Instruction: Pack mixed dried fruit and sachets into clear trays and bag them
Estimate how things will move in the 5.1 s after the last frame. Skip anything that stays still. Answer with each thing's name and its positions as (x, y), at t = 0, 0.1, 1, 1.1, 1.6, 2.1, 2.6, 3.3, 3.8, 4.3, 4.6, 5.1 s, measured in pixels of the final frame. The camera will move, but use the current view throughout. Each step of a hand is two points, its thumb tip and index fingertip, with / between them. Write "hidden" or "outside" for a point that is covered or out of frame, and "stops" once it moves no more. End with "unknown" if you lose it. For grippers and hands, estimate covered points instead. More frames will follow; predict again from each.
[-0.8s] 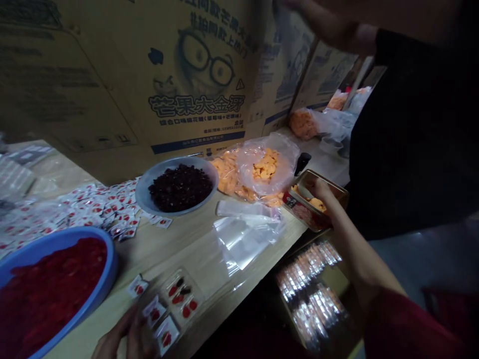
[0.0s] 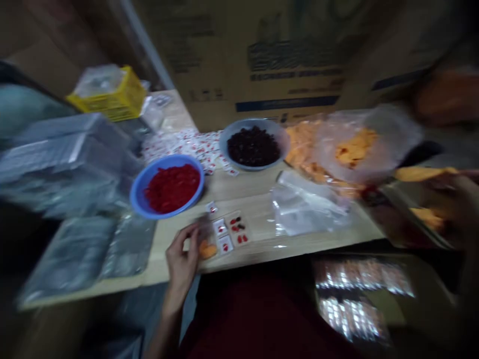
clear plastic tray lid: hidden hidden hidden hidden hidden (124, 242) (124, 244) (78, 266) (209, 240) (226, 239) stops
left hand: (197, 233)/(198, 226) (193, 232)/(195, 225) (196, 243)/(196, 238) (199, 244)/(200, 237) (200, 243)/(204, 239) (142, 245)/(143, 249) (142, 246)/(146, 248) (72, 289)/(77, 292) (162, 258)/(166, 239) (196, 242)/(192, 232) (199, 235)/(193, 228) (202, 236)/(195, 229)

